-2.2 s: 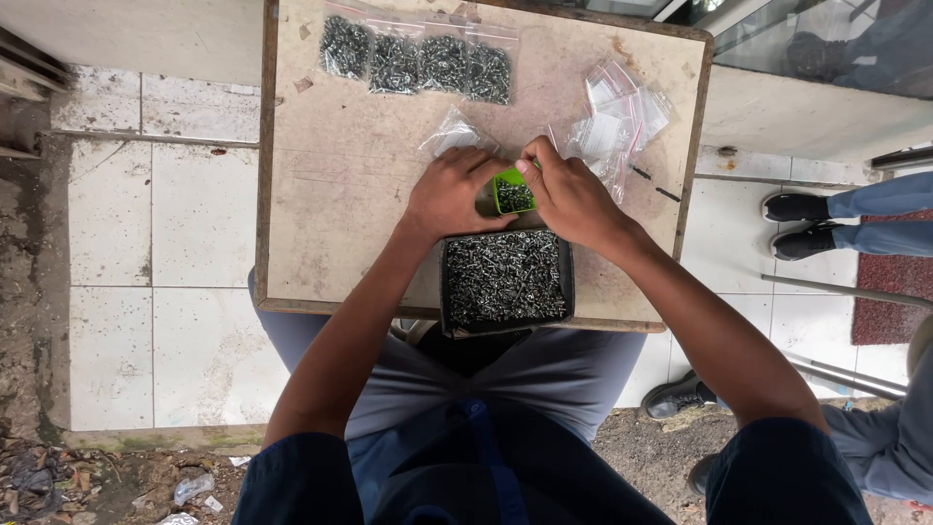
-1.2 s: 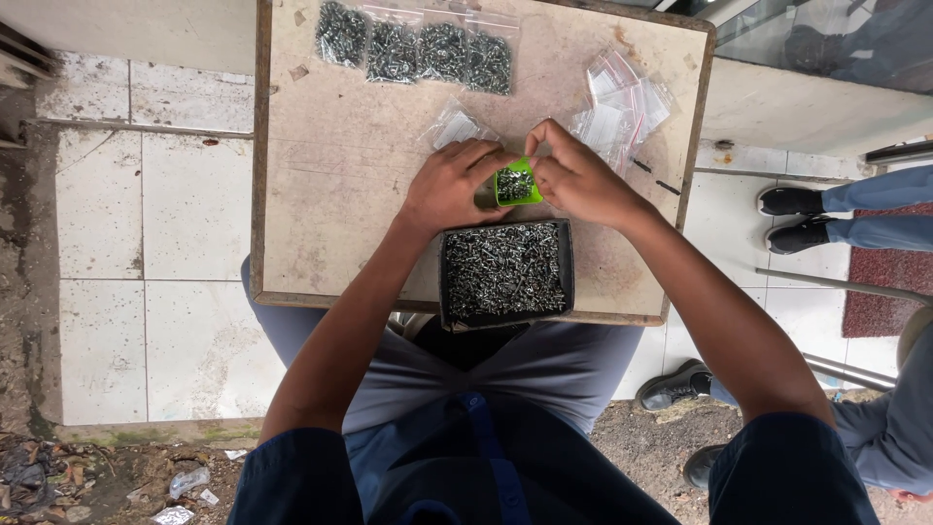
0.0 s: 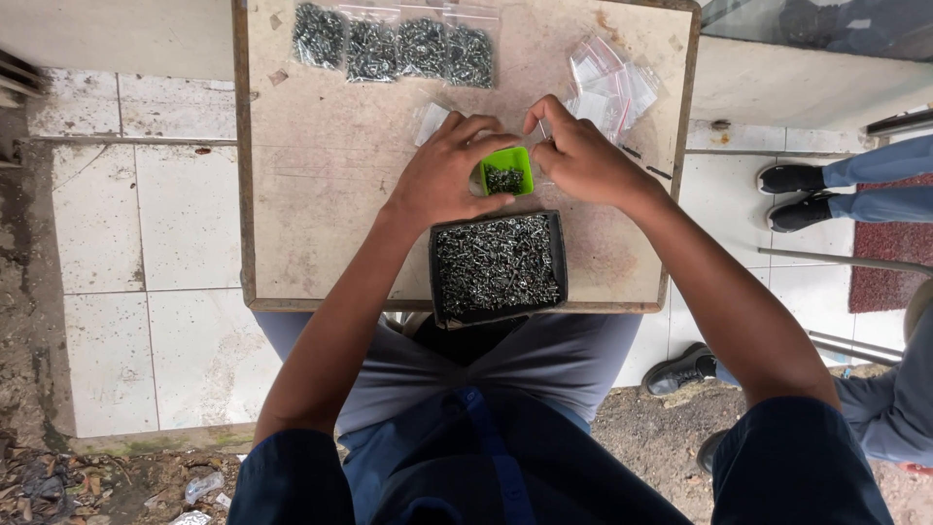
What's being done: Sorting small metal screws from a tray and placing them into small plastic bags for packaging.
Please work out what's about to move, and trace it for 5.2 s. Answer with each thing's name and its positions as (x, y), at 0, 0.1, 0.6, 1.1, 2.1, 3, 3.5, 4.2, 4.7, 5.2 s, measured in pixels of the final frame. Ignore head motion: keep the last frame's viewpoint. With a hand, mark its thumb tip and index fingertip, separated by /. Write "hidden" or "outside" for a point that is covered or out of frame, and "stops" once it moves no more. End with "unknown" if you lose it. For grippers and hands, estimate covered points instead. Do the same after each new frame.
small green plastic cup: (506, 172) (511, 174) (536, 190) stops
left hand: (512, 198)/(518, 142) (508, 208)/(530, 157) (477, 125)/(490, 117) (461, 117)/(501, 103) (508, 107)/(533, 106) (464, 109)/(514, 99) (504, 107)/(525, 144) (454, 109)/(513, 85) (465, 111)/(512, 84) (447, 103)/(502, 85)
right hand: (540, 150)/(528, 133) (550, 149)/(534, 135) (525, 156)/(515, 159) (495, 153)/(504, 144) (534, 143)/(537, 138) (488, 156)/(490, 141) (528, 117)/(533, 117) (528, 121)/(510, 113) (510, 122)/(508, 119) (513, 111)/(511, 105)

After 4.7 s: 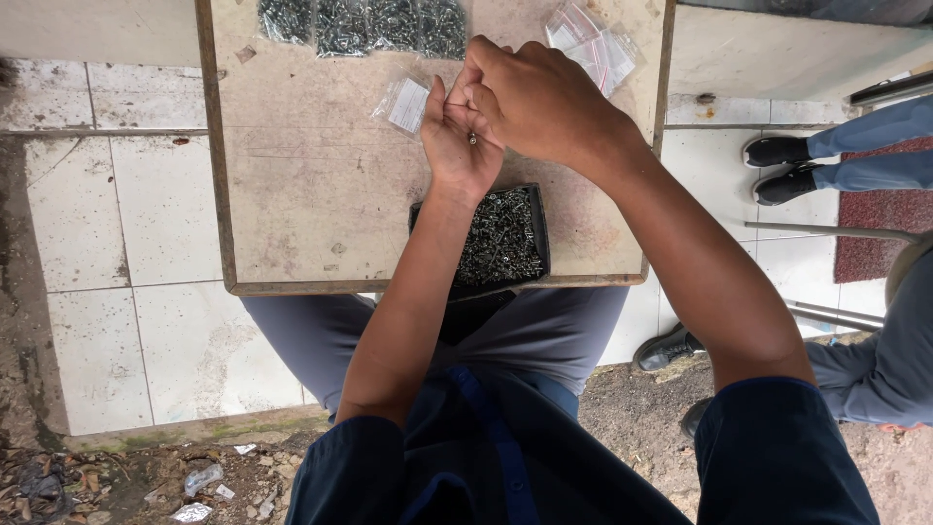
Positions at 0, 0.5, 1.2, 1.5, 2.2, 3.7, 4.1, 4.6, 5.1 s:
handful of small metal screws: (472, 139) (456, 126) (471, 129) (477, 129) hidden hidden hidden hidden hidden
left hand: (437, 81)/(483, 50) (418, 71)/(472, 51) (433, 74)/(483, 48) (452, 81)/(486, 65) (463, 80)/(495, 97) (526, 94)/(544, 140) (464, 64)/(500, 120) (469, 74)/(498, 95) (456, 94)/(495, 80)
right hand: (480, 86)/(478, 83) (479, 71)/(478, 66) (506, 76)/(492, 93) (489, 80)/(482, 85) (481, 83)/(484, 93) (493, 120)/(504, 145) (498, 101)/(505, 128) (548, 90)/(545, 124) (558, 77)/(544, 120)

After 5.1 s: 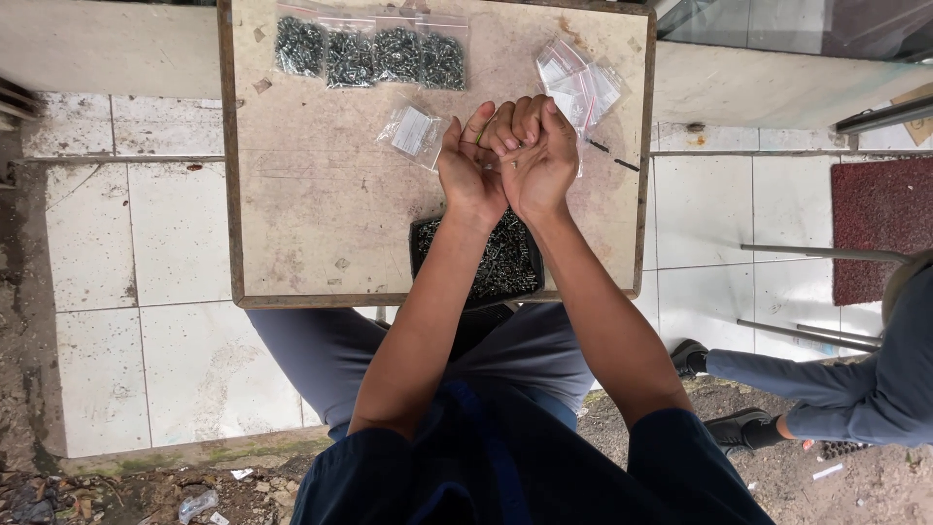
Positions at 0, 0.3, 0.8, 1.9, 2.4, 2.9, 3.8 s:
handful of small metal screws: hidden (473, 156) hidden (520, 146) (513, 151) (468, 159) hidden
left hand: (455, 121)/(492, 107) (446, 120)/(480, 105) (436, 94)/(485, 123) (448, 113)/(488, 101) (447, 122)/(487, 107) (442, 120)/(483, 106) (508, 120)/(511, 117)
right hand: (545, 103)/(534, 141) (569, 98)/(556, 136) (518, 123)/(528, 147) (543, 104)/(533, 135) (529, 115)/(518, 149) (554, 115)/(544, 147) (580, 135)/(569, 164)

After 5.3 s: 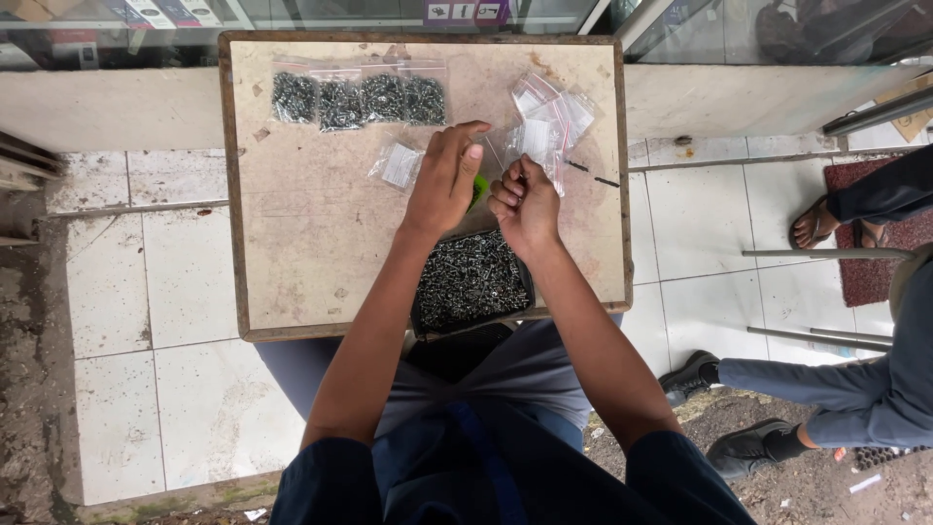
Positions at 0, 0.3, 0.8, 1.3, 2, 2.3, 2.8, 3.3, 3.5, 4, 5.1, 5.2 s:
left hand: (476, 141)/(490, 127) (446, 153)/(483, 143) (446, 166)/(471, 166) (412, 145)/(427, 176) (381, 152)/(392, 184) (382, 154)/(394, 185) (380, 155)/(391, 186) (375, 153)/(389, 185) (375, 154)/(389, 187) (376, 155)/(385, 183) (370, 150)/(390, 182) (369, 149)/(389, 181)
right hand: (525, 157)/(517, 177) (514, 146)/(502, 173) (510, 159)/(500, 192) (510, 155)/(506, 175) (488, 192)/(473, 175) (474, 174)/(467, 173) (462, 174)/(457, 174) (471, 173)/(456, 159) (462, 179)/(447, 158) (471, 156)/(454, 146) (485, 171)/(482, 160) (478, 179)/(474, 166)

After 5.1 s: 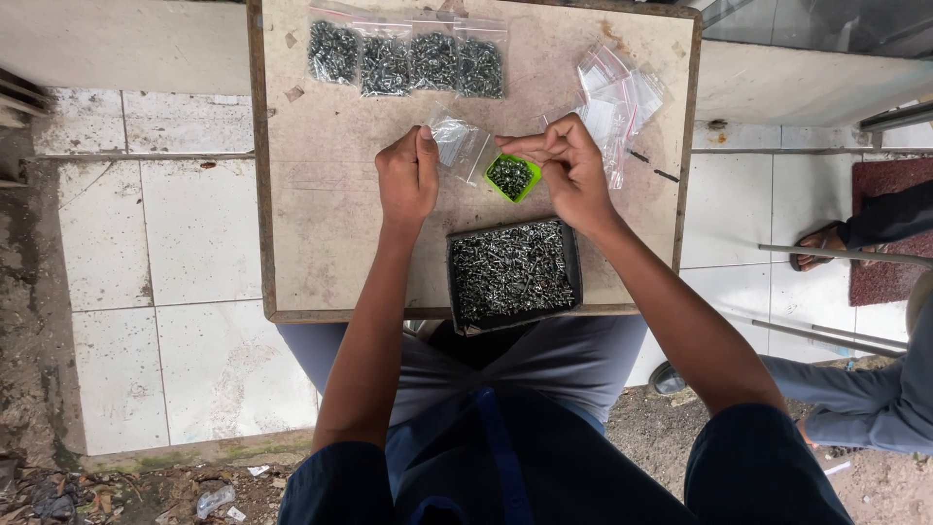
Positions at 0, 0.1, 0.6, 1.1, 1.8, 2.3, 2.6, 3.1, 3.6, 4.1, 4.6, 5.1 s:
left hand: (419, 128)/(436, 164) (418, 127)/(435, 163) (435, 105)/(465, 139) (499, 113)/(533, 124) (478, 131)/(530, 143) (574, 252)/(565, 254) (528, 288)/(536, 265) (510, 285)/(514, 285) (505, 269)/(512, 272) (507, 268)/(509, 265) (521, 249)/(531, 243) (512, 240)/(535, 239)
right hand: (545, 162)/(547, 152) (535, 170)/(538, 157) (546, 162)/(534, 155) (568, 196)/(557, 191) (569, 199)/(557, 197) (571, 197)/(562, 197) (595, 248)/(572, 245) (536, 300)/(531, 271) (535, 293)/(528, 267) (534, 298)/(528, 282) (543, 286)/(532, 287) (532, 281)/(523, 271)

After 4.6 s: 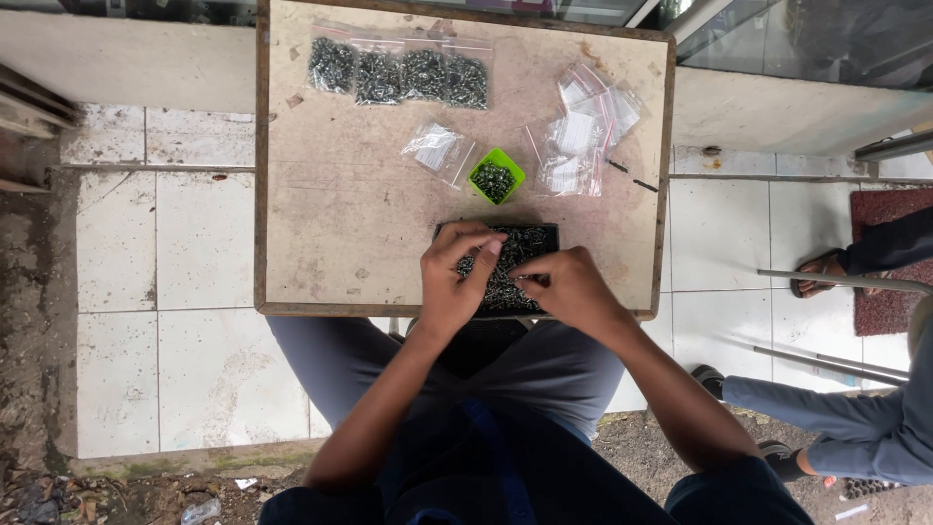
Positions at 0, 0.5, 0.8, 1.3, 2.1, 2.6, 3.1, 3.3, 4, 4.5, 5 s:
left hand: (494, 240)/(504, 235) (494, 240)/(515, 239) (486, 239)/(502, 238) (477, 233)/(485, 242) (447, 234)/(461, 282) (465, 253)/(466, 295) (457, 253)/(461, 294) stops
right hand: (520, 282)/(509, 282) (502, 269)/(493, 258) (490, 275)/(484, 264) (481, 266)/(476, 262) (540, 171)/(537, 199) (535, 170)/(540, 173) (499, 177)/(497, 170) (517, 180)/(510, 178) (500, 162)/(500, 155) (514, 159)/(510, 151) (499, 168)/(500, 158)

